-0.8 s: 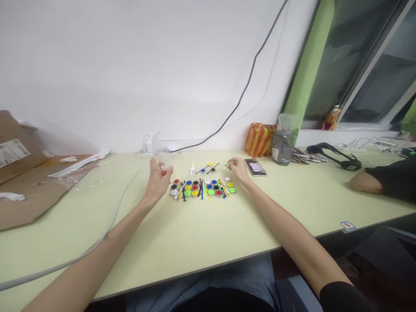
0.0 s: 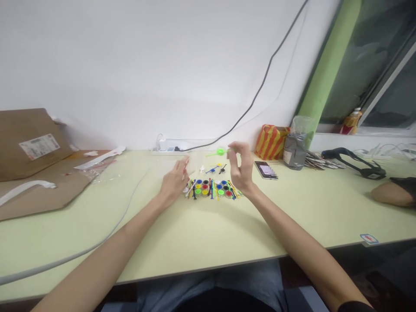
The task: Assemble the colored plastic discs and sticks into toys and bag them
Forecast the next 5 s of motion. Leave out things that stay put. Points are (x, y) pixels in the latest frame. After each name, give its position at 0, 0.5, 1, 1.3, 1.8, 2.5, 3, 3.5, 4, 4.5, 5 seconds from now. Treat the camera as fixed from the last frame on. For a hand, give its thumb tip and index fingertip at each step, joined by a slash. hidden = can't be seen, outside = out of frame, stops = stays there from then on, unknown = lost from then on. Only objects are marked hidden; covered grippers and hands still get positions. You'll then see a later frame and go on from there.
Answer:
clear plastic bag: (193, 166) (196, 170) (193, 167) (194, 171) (197, 173) (201, 184) (203, 191) (206, 190) (213, 178) (199, 166) (201, 169)
red disc-and-stick toy: hidden (188, 173) (193, 164) (194, 171) (196, 176) (198, 187) (203, 193) (206, 193) (210, 192) (202, 176) (203, 180)
green disc-and-stick toy: (220, 152) (212, 164) (193, 168) (187, 173) (190, 174) (193, 183) (197, 191) (198, 188) (208, 184) (195, 173) (196, 176)
black disc-and-stick toy: (222, 170) (222, 170) (222, 170) (222, 170) (223, 169) (223, 157) (222, 165) (209, 179) (217, 183) (202, 168) (202, 173)
left hand: (185, 173)/(189, 157) (189, 174)/(193, 158) (197, 172)/(191, 157) (200, 175)/(194, 160) (205, 182)/(201, 166) (206, 195)/(210, 175) (207, 203)/(213, 183) (207, 200)/(215, 178) (209, 198)/(214, 180) (206, 181)/(205, 175) (207, 184)/(204, 176)
right hand: (233, 153)/(229, 148) (223, 167)/(217, 168) (228, 160)/(219, 148) (231, 172)/(228, 172) (227, 170)/(225, 171) (232, 153)/(228, 155) (231, 154)/(225, 159) (218, 160)/(212, 170) (236, 148)/(229, 146) (226, 166)/(225, 160) (226, 168)/(228, 169)

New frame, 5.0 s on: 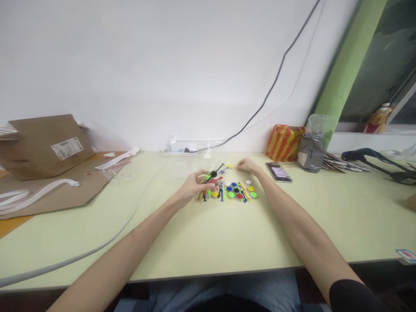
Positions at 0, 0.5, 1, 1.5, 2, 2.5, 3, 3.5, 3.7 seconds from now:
clear plastic bag: (212, 170) (208, 170) (213, 176) (203, 167) (189, 166) (205, 175) (204, 178) (197, 167) (195, 166)
red disc-and-stick toy: (214, 181) (209, 179) (213, 186) (204, 179) (194, 175) (207, 185) (199, 185) (199, 176) (198, 173)
green disc-and-stick toy: (207, 178) (202, 175) (209, 182) (201, 175) (188, 173) (200, 182) (202, 179) (192, 174) (194, 170)
black disc-and-stick toy: (214, 174) (209, 169) (214, 171) (206, 162) (192, 160) (206, 168) (204, 172) (196, 160) (196, 155)
yellow disc-and-stick toy: (230, 166) (232, 146) (214, 138) (198, 163) (186, 162) (199, 167) (196, 170) (188, 159) (188, 157)
blue disc-and-stick toy: (222, 172) (222, 172) (222, 172) (222, 172) (221, 164) (217, 128) (208, 158) (198, 165) (192, 164)
left hand: (218, 186)/(214, 177) (217, 183)/(209, 172) (224, 189)/(218, 178) (213, 180)/(208, 171) (203, 173)/(194, 166) (214, 183)/(210, 175) (205, 183)/(202, 175) (201, 170)/(203, 170) (203, 170)/(203, 165)
right hand: (236, 169)/(238, 170) (237, 153)/(238, 154) (226, 136)/(226, 139) (221, 142)/(210, 139) (227, 165)/(226, 166) (227, 124)/(227, 123) (214, 151)/(210, 152) (218, 154)/(209, 150) (217, 174)/(206, 174)

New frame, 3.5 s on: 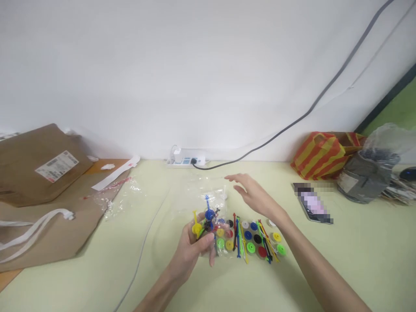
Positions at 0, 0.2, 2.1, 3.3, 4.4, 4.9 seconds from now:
clear plastic bag: (209, 218) (207, 217) (236, 238) (234, 260) (233, 276) (232, 288)
red disc-and-stick toy: (212, 235) (211, 231) (237, 280) (243, 310) outside outside
green disc-and-stick toy: (202, 232) (205, 227) hidden (244, 275) outside outside
black disc-and-stick toy: (209, 225) (209, 218) hidden (247, 293) outside outside
yellow disc-and-stick toy: (197, 229) (199, 226) (229, 257) (229, 281) (223, 294) (221, 306)
blue disc-and-stick toy: (210, 214) (203, 213) (235, 238) (236, 264) (236, 278) (237, 300)
white disc-and-stick toy: hidden hidden (248, 255) (250, 279) (250, 299) outside
left hand: (215, 235)/(217, 215) (219, 236)/(217, 209) (229, 250)/(232, 232) (229, 253)/(229, 233) (245, 280)/(238, 243) (244, 281)/(239, 271)
right hand: (236, 187)/(224, 180) (232, 203)/(218, 202) (255, 229)/(248, 212) (260, 253)/(253, 248) (244, 277)/(243, 259) (241, 284)/(240, 276)

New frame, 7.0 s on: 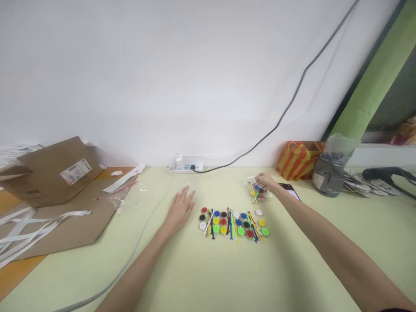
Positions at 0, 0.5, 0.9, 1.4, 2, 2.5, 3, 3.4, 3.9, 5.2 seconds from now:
white plastic disc: (259, 212) (259, 212) (259, 212) hidden hidden hidden hidden hidden hidden (226, 210)
left hand: (193, 203)/(195, 192) (191, 203)/(192, 194) (188, 204)/(188, 195) (187, 208)/(195, 201) (240, 239)/(241, 220) (234, 229)/(234, 224) (224, 226)/(228, 227) (227, 225)/(226, 229) (231, 227)/(226, 231) (229, 224)/(230, 227)
right hand: (256, 179)/(255, 180) (258, 182)/(256, 179) (258, 182)/(255, 179) (260, 207)/(259, 208) (247, 229)/(245, 216) (249, 223)/(247, 220) (257, 221)/(253, 220) (252, 217)/(249, 217) (253, 215)/(251, 218) (238, 221)/(234, 210)

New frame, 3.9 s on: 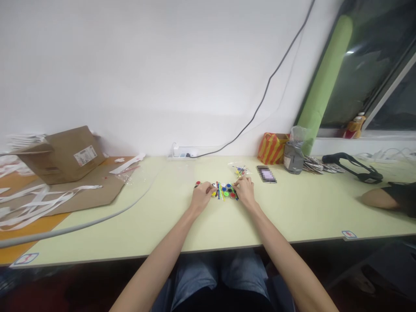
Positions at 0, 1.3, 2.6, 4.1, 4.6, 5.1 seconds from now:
left hand: (217, 189)/(213, 193) (215, 184)/(216, 189) stops
right hand: (234, 186)/(234, 188) (221, 180)/(218, 175) (218, 183)/(216, 182) stops

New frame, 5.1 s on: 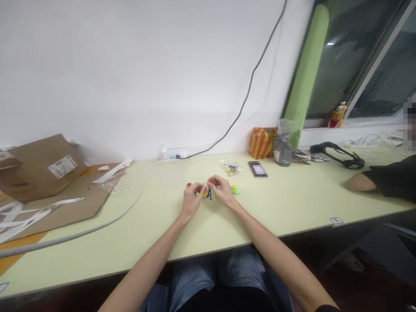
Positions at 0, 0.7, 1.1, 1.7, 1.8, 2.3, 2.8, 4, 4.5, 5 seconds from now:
yellow plastic disc: (235, 187) (235, 187) (235, 187) (235, 187) (235, 187) (235, 187) (235, 186) (205, 182) (204, 181) (203, 189)
left hand: (207, 187)/(208, 189) (208, 189)/(211, 179) (206, 190)/(211, 179) (194, 184)/(196, 175) (193, 184)/(197, 176) (195, 185)/(199, 179) (198, 185)/(202, 182) (209, 186)/(208, 184) (211, 189)/(206, 188) (207, 187)/(203, 186)
right hand: (207, 183)/(208, 184) (208, 182)/(208, 184) (208, 182)/(207, 183) (247, 183)/(244, 182) (245, 181)/(242, 179) (244, 179)/(243, 180) (233, 185)/(233, 186) (217, 176)/(215, 176) (230, 187)/(229, 189) (230, 182)/(230, 184)

